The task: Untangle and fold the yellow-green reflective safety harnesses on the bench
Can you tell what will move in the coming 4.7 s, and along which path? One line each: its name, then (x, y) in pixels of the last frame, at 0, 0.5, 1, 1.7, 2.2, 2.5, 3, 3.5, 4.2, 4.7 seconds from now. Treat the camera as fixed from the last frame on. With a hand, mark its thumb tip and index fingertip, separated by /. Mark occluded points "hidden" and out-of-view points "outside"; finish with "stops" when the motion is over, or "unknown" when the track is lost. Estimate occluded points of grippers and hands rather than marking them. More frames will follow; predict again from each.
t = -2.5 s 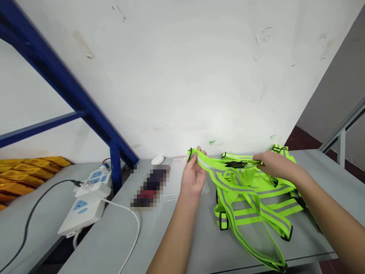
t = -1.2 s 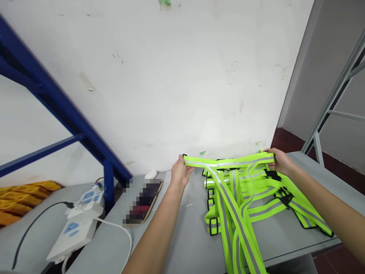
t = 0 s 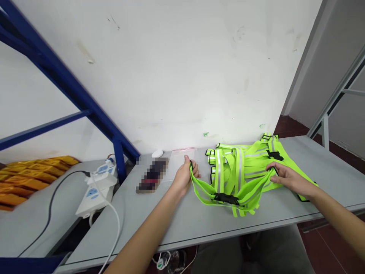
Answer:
yellow-green reflective safety harness: (231, 192) (234, 183) (241, 177) (236, 180) (234, 180) (233, 180) (234, 179) (234, 176) (234, 171) (233, 167)
left hand: (187, 154)/(193, 168) (227, 179)/(228, 174) (230, 179)/(230, 184) (226, 175)/(232, 179) (234, 180)/(237, 184) (233, 179)/(235, 182) (231, 181)/(235, 177) (227, 179)/(236, 163) (224, 180)/(229, 164) (229, 177)/(233, 168)
right hand: (269, 176)/(265, 171) (258, 165)/(258, 165) (273, 153)/(272, 148) (239, 160)/(237, 160) (250, 184)/(237, 175) (252, 186)/(238, 179) (254, 181)/(241, 178) (247, 174)/(237, 168) (248, 173)/(238, 160) (242, 171)/(241, 166)

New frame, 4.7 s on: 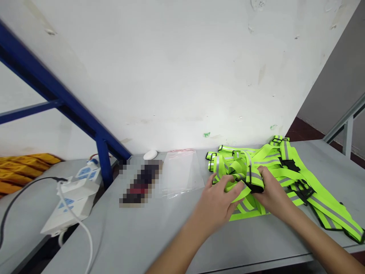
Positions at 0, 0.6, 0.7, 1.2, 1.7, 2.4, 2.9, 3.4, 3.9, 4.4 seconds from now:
yellow-green reflective safety harness: (242, 181) (237, 179) (236, 179) (233, 182) (235, 197) (236, 184) (234, 180) (239, 182) (239, 185) (236, 183)
left hand: (239, 196)/(243, 183) (200, 176)/(215, 170) (197, 175)/(207, 171) (233, 158)/(234, 148) (252, 165)/(254, 153) (235, 187)/(235, 179) (224, 183)/(222, 178) (234, 186)/(234, 168) (233, 196)/(235, 166) (226, 187)/(228, 171)
right hand: (253, 186)/(253, 180) (251, 182)/(249, 172) (252, 182)/(253, 180) (254, 184)/(245, 190) (247, 188)/(244, 191) (236, 183)/(239, 169) (241, 177)/(238, 167) (238, 172)/(240, 169) (236, 167)/(237, 166) (233, 184)/(231, 174)

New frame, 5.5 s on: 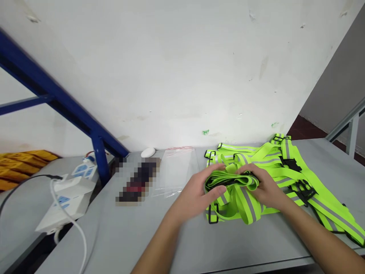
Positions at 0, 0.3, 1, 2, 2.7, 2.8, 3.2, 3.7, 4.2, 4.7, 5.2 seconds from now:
yellow-green reflective safety harness: (234, 185) (232, 197) (247, 192) (253, 188) (228, 170) (232, 166) (223, 167) (217, 166) (228, 162) (222, 170) (218, 174)
left hand: (225, 188)/(227, 167) (230, 207)/(235, 194) (247, 200)/(241, 164) (258, 182)/(250, 186) (221, 159)/(221, 156) (218, 158)/(219, 157) (199, 155)/(201, 156) unknown
right hand: (240, 183)/(236, 176) (239, 193)/(234, 190) (246, 177)/(244, 177) (248, 174)/(251, 161) (256, 172)/(251, 161) (264, 151)/(257, 145) (250, 163)/(244, 148) (252, 174)/(257, 166) (281, 145)/(277, 137) (259, 164)/(259, 150) (255, 175)/(250, 162)

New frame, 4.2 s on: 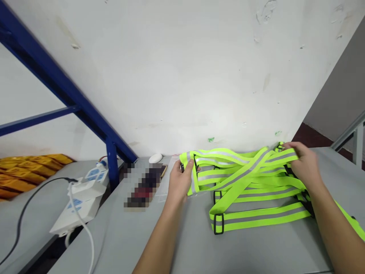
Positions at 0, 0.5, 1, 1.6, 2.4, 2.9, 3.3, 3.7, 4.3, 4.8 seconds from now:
yellow-green reflective safety harness: (234, 169) (227, 177) (224, 181) (232, 175) (233, 180) (219, 212) (240, 202) (252, 181) (249, 175) (235, 192)
left hand: (195, 159)/(193, 159) (192, 164)/(189, 160) (190, 161)/(188, 160) (196, 162)/(192, 161) (210, 176)/(210, 172) (204, 204)/(208, 190) (217, 235)/(215, 164) (242, 154)/(241, 139) (243, 174)/(273, 202) (229, 216)/(234, 208)
right hand: (285, 153)/(281, 145) (264, 172)/(264, 157) (260, 183)/(255, 170) (269, 156)/(273, 150) (214, 205)/(207, 192) (231, 222)/(215, 217) (242, 204)/(240, 181) (266, 159)/(253, 144) (266, 123)/(264, 120) (254, 161)/(255, 158)

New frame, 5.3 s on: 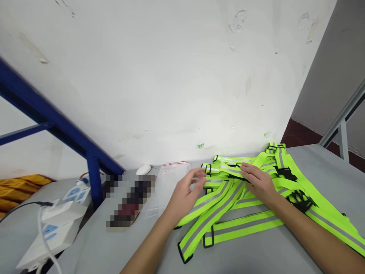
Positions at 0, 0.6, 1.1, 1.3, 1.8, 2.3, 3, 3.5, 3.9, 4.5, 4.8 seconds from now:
yellow-green reflective safety harness: (221, 194) (232, 196) (230, 195) (231, 194) (227, 198) (226, 199) (228, 203) (228, 206) (236, 206) (232, 208) (229, 212)
left hand: (207, 180)/(206, 169) (236, 174)/(235, 169) (232, 174)/(231, 168) (233, 177)/(232, 169) (219, 180)/(221, 171) (222, 184)/(221, 175) (227, 187)/(226, 178) (233, 190)/(236, 181) (247, 210)/(251, 203) (243, 211)/(244, 206) (242, 212)/(244, 201)
right hand: (248, 177)/(237, 174) (247, 178)/(241, 179) (250, 174)/(252, 157) (246, 173)/(244, 163) (248, 179)/(243, 164) (245, 179)/(235, 170) (236, 188)/(231, 177) (243, 195)/(235, 183) (247, 186)/(239, 174) (242, 184)/(235, 173) (239, 196)/(229, 189)

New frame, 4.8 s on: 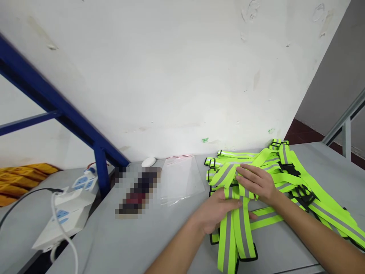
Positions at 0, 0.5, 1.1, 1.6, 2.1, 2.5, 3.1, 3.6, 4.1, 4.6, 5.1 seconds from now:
yellow-green reflective safety harness: (235, 202) (232, 201) (235, 199) (238, 196) (238, 197) (235, 195) (233, 189) (234, 183) (224, 180) (232, 184) (237, 177)
left hand: (248, 202)/(249, 192) (240, 181)/(239, 181) (244, 191)/(242, 192) (247, 199)/(247, 193) (248, 211)/(251, 207) (244, 198)/(242, 187) (240, 187)/(239, 183) (236, 189)/(235, 181) (225, 175)/(225, 168) (239, 195)/(234, 169) (228, 175)/(217, 163)
right hand: (244, 187)/(236, 180) (243, 185)/(231, 180) (241, 187)/(235, 176) (249, 188)/(237, 179) (251, 193)/(239, 183) (248, 189)/(235, 182) (253, 181)/(252, 156) (245, 181)/(238, 173) (243, 190)/(231, 179) (241, 187)/(234, 177) (240, 183)/(243, 170)

